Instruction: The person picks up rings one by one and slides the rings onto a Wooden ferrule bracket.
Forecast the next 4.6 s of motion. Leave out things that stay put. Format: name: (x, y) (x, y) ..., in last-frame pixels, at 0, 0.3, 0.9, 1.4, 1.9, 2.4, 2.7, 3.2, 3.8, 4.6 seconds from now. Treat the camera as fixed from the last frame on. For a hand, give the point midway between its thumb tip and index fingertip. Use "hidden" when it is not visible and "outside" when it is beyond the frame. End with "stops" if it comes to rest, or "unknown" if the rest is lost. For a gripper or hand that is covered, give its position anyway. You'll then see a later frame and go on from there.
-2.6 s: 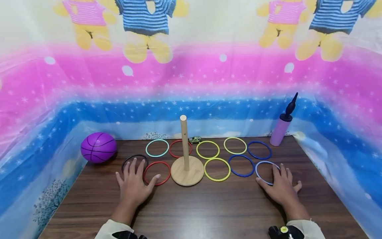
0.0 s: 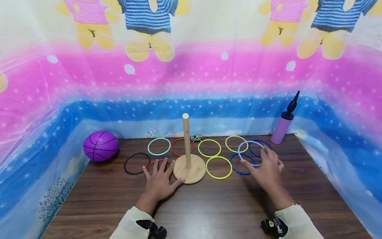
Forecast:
light blue plastic ring: (251, 153) (242, 146) (227, 136) (219, 122) (208, 112) (193, 117) (191, 128) (189, 144) (188, 156) (188, 164)
right hand: (245, 153) (236, 147) (221, 137) (214, 125) (203, 116) (191, 117) (189, 127) (187, 142) (186, 153) (187, 161)

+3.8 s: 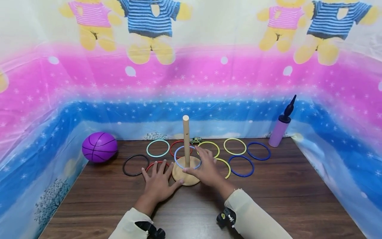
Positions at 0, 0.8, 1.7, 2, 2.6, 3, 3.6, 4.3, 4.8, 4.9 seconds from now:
light blue plastic ring: (187, 158) (187, 165) (187, 168) stops
right hand: (186, 155) (186, 162) (186, 165) (187, 166) (190, 165) (199, 163) (216, 162) (232, 160) (236, 161) (235, 162)

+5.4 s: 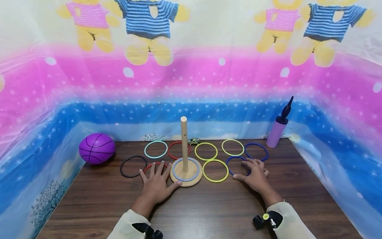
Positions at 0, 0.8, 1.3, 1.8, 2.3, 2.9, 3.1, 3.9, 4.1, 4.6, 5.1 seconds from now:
dark blue plastic ring: (238, 167) (241, 166) (241, 162) (242, 156) (235, 148) (225, 136) (220, 131) (199, 122) (195, 125) (189, 134) (188, 148)
right hand: (232, 166) (234, 165) (236, 162) (236, 157) (230, 149) (221, 137) (216, 132) (197, 124) (193, 126) (187, 134) (187, 146)

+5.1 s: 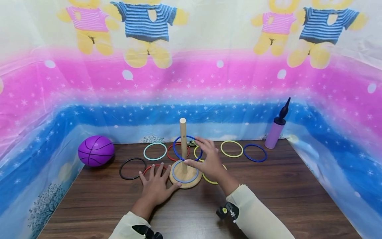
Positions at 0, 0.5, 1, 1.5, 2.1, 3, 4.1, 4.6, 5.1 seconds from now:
dark blue plastic ring: (187, 149) (187, 157) (185, 164) (184, 170) stops
right hand: (186, 148) (186, 156) (184, 162) (182, 167) (183, 168) (183, 169) (189, 166) (203, 162) (214, 159)

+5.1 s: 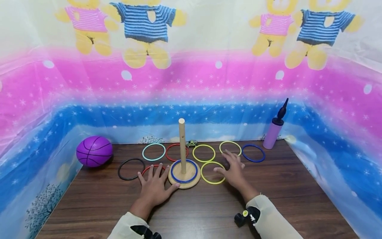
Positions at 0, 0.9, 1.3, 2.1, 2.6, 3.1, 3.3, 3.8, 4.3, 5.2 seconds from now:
dark blue plastic ring: (253, 153) (253, 153) (253, 153) (252, 153) (253, 153) (254, 153) (254, 154) (253, 153) (248, 152) (233, 149)
right hand: (213, 159) (235, 151) (240, 150) (242, 151) (243, 151) (244, 152) (245, 153) (246, 152) (241, 152) (229, 150)

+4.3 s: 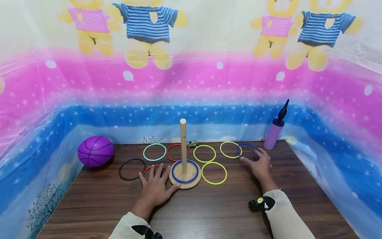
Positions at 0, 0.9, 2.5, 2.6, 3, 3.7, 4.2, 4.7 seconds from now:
dark blue plastic ring: (249, 153) (234, 150) (210, 126) (207, 125) (196, 123) (188, 134) (187, 148) (187, 158)
right hand: (242, 152) (230, 151) (206, 129) (204, 127) (194, 127) (186, 137) (185, 150) (184, 158)

